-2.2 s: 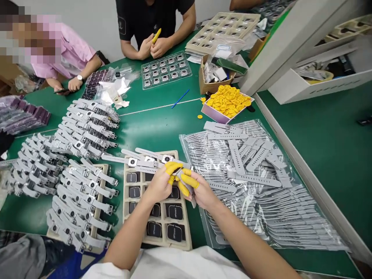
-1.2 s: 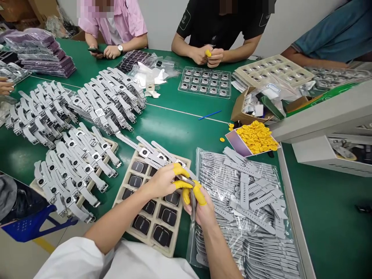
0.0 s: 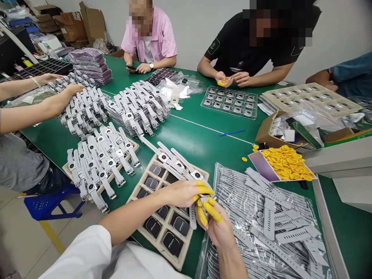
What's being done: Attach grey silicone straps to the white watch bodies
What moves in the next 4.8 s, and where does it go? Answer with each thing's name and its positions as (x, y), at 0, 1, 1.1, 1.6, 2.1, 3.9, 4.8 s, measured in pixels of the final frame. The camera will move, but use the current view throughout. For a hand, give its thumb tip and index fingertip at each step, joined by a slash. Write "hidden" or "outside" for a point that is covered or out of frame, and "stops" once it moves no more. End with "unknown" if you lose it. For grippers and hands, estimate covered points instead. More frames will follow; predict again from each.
white smartwatch body: (201, 198) (205, 194) (205, 196) (203, 198) (183, 182) (173, 177) (173, 177)
white smartwatch body: (157, 170) (157, 170) (157, 170) (157, 170) hidden (157, 171) (208, 189)
grey perforated strap: (193, 215) (196, 217) (198, 218) (196, 217) (170, 169) (159, 161) (159, 161)
grey buckle strap: (206, 208) (210, 202) (211, 203) (209, 206) (197, 196) (208, 203) hidden
grey perforated strap: hidden hidden hidden hidden hidden (250, 212) (216, 214)
left hand: (193, 195)/(216, 196) (202, 196)/(214, 191) (206, 198)/(213, 192) (205, 201)/(210, 194) (165, 173)/(171, 176) (157, 172)/(152, 170) (202, 191)/(221, 187)
right hand: (204, 201)/(202, 208) (212, 198)/(208, 206) (210, 199)/(207, 206) (206, 202)/(205, 205) unknown

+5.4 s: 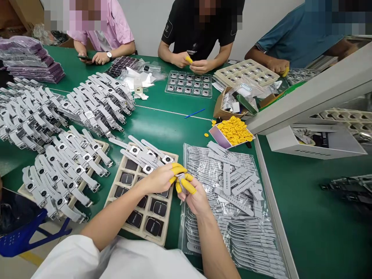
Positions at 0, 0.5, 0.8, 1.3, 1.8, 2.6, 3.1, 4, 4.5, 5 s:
white smartwatch body: (177, 174) (181, 172) (180, 175) (180, 174) (181, 176) (176, 175) (176, 179) (152, 152) (158, 149) (163, 153)
grey perforated strap: (182, 184) (184, 185) (185, 188) (186, 192) (184, 194) (180, 193) (179, 195) (169, 170) (173, 167) (175, 178)
grey buckle strap: hidden hidden hidden hidden hidden hidden hidden (177, 186) (186, 179) (192, 176)
left hand: (173, 176)/(187, 172) (178, 177)/(188, 169) (178, 179)/(184, 176) (176, 176)/(182, 176) (178, 175)/(187, 171) (177, 174)/(184, 175) (177, 179)/(179, 178) (165, 152)/(159, 150) (172, 154)/(165, 148) (169, 156)/(170, 149)
right hand: (182, 179)/(179, 182) (186, 176)/(186, 176) (187, 175)/(188, 174) (184, 177)/(186, 174) (189, 178)/(191, 173) (182, 180)/(185, 176) (176, 182)/(181, 178) (174, 181)/(175, 188) (185, 175)/(183, 174) (193, 173)/(189, 176)

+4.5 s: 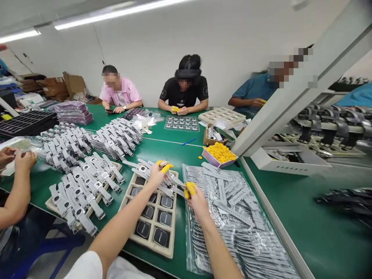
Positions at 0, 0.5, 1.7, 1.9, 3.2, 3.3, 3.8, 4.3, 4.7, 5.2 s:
white smartwatch body: (163, 165) (166, 174) (183, 191) (182, 193) (180, 191) (180, 191) (181, 190) (177, 191) (164, 183) (146, 173)
grey perforated strap: (176, 181) (178, 199) (180, 207) (180, 208) (180, 211) (180, 210) (168, 183) (155, 175) (144, 169) (133, 162)
grey buckle strap: (188, 191) (193, 191) (189, 190) (188, 191) (188, 192) (188, 191) (188, 193) (186, 195) (178, 188) (162, 184)
left hand: (174, 168)/(169, 166) (173, 172)/(173, 168) (175, 190)/(189, 181) (173, 192)/(188, 184) (176, 190)/(188, 183) (175, 190)/(187, 184) (181, 189)/(191, 180) (182, 190)/(189, 184) (172, 181)/(180, 173) (147, 172)/(155, 174)
right hand: (186, 185)/(185, 189) (193, 184)/(191, 190) (185, 188)/(183, 195) (184, 188)/(182, 194) (185, 187)/(183, 194) (185, 187)/(184, 194) (187, 185)/(187, 193) (185, 184)/(185, 192) (185, 186)/(183, 189) (180, 195)/(186, 205)

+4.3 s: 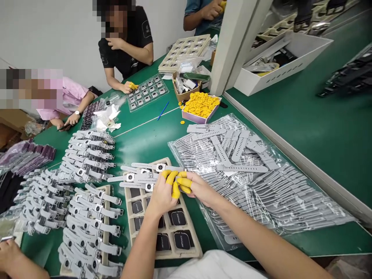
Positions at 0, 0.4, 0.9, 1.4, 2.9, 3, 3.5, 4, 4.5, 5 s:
white smartwatch body: (173, 181) (156, 182) (134, 184) hidden (132, 198) stops
white smartwatch body: hidden hidden hidden hidden (171, 178) (174, 179) (173, 177) (177, 183) stops
grey perforated strap: (143, 180) (130, 181) (114, 182) hidden (115, 197) stops
grey buckle strap: (183, 183) (172, 181) (155, 184) hidden (145, 199) stops
grey perforated strap: hidden hidden hidden hidden (218, 150) (217, 154) (184, 196) stops
left hand: (176, 184)/(179, 172) (160, 184)/(163, 169) (130, 190)/(140, 184) (121, 197)/(124, 196) (175, 182)/(173, 178) (178, 180)/(177, 177) (175, 185)/(178, 171) (176, 188)/(185, 177) (175, 186)/(183, 178) (173, 187)/(181, 178)
right hand: (174, 180)/(179, 184) (174, 184)/(175, 184) (175, 195)/(187, 201) (205, 154)/(206, 146) (216, 151)/(211, 143) (212, 153)/(210, 147) (179, 189)/(178, 188) (177, 190)/(185, 193) (177, 187)/(183, 194) (177, 186)/(183, 193)

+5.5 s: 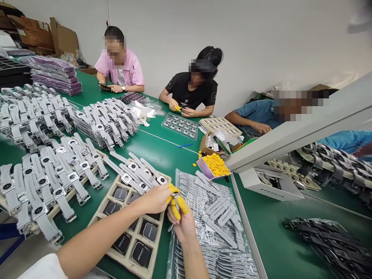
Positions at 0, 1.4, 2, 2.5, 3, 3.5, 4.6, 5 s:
white smartwatch body: (173, 195) (149, 162) (173, 196) (174, 193) (175, 194) (174, 197) stops
grey perforated strap: (175, 211) (162, 186) (167, 215) (166, 215) (167, 215) (166, 217) (166, 217) (171, 218)
grey buckle strap: hidden (177, 210) (177, 205) (179, 203) (180, 203) (178, 206) stops
left hand: (167, 197)/(178, 195) (160, 163)/(154, 161) (170, 197)/(184, 195) (171, 195)/(182, 192) (169, 196)/(182, 192) (171, 198)/(184, 195) (168, 199)/(181, 197) (174, 203)/(179, 200)

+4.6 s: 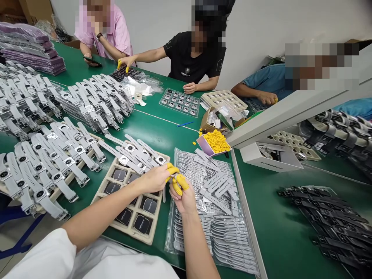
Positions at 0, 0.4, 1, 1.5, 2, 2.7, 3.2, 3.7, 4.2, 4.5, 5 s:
white smartwatch body: (171, 174) (171, 176) (173, 177) (173, 177) (171, 177) (172, 176) (174, 175) (174, 175) (176, 174) (176, 174) (166, 161)
grey perforated strap: (164, 193) (169, 193) (165, 195) (163, 198) (165, 198) (165, 196) (167, 193) (169, 192) (171, 191) (170, 191) (154, 146)
grey buckle strap: (176, 182) (177, 183) (178, 184) (179, 185) (177, 185) (178, 184) (181, 183) (181, 182) (182, 182) (182, 182) (179, 172)
left hand: (165, 177)/(178, 175) (171, 180)/(176, 177) (172, 180)/(179, 177) (173, 178)/(180, 176) (171, 180)/(176, 178) (174, 180)/(181, 175) (173, 178)/(183, 173) (171, 177)/(185, 173) (172, 176)/(184, 171) (173, 175)/(184, 170) (166, 164)/(173, 156)

